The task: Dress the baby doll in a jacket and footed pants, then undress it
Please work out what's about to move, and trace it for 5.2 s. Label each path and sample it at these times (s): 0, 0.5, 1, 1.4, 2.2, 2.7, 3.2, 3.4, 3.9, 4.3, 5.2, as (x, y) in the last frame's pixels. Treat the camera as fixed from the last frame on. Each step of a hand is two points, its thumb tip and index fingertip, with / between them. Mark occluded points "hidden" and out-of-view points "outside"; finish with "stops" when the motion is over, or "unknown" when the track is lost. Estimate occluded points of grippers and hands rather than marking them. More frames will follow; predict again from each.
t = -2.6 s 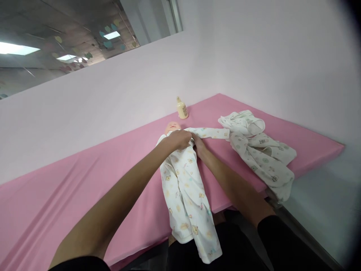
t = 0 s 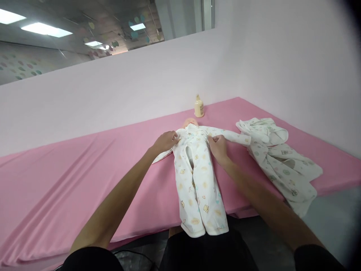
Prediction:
left hand: (178, 140)/(176, 139) (179, 140)/(174, 136) (174, 137)/(173, 139) (174, 133)/(173, 135) (194, 139)/(194, 135) (208, 130)/(208, 131) (208, 128)/(210, 130) (209, 126)/(210, 128) (214, 139)/(218, 142) (189, 146)/(190, 140) (174, 156)/(177, 154)

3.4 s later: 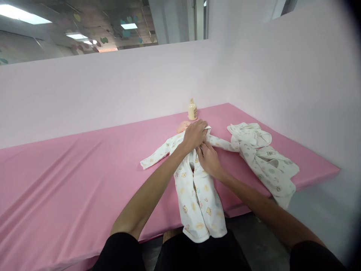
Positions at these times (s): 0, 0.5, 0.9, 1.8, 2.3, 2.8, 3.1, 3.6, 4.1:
left hand: (205, 128)/(205, 131) (210, 141)/(213, 144) (185, 148)/(186, 143) (170, 159)/(172, 157) (167, 167)/(163, 172) (173, 163)/(169, 159) (167, 160)/(170, 153) (169, 166)/(170, 162) (172, 167)/(172, 167)
right hand: (198, 147)/(195, 145) (198, 147)/(194, 147) (210, 148)/(212, 153) (207, 158)/(213, 160) (217, 157)/(218, 156) (188, 188)/(189, 175) (188, 231)/(182, 213) (191, 239)/(182, 228) (189, 227)/(193, 204)

